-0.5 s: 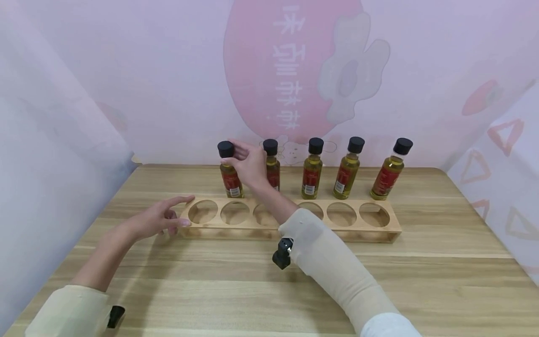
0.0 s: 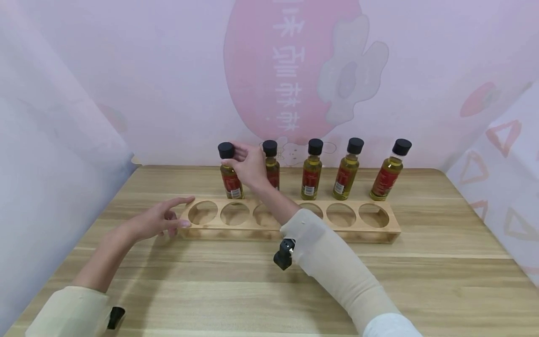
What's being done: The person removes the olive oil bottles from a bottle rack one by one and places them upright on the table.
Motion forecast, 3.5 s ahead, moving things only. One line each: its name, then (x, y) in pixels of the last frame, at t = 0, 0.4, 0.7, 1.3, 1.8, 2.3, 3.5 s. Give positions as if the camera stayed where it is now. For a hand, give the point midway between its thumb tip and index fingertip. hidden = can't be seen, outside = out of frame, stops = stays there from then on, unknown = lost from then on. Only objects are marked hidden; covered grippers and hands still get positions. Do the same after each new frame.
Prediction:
left hand: (185, 210) (185, 210) (185, 211) (185, 210) (185, 210) (185, 210) (179, 199)
right hand: (217, 151) (217, 152) (220, 155) (234, 163) (256, 169) (280, 180) (362, 207)

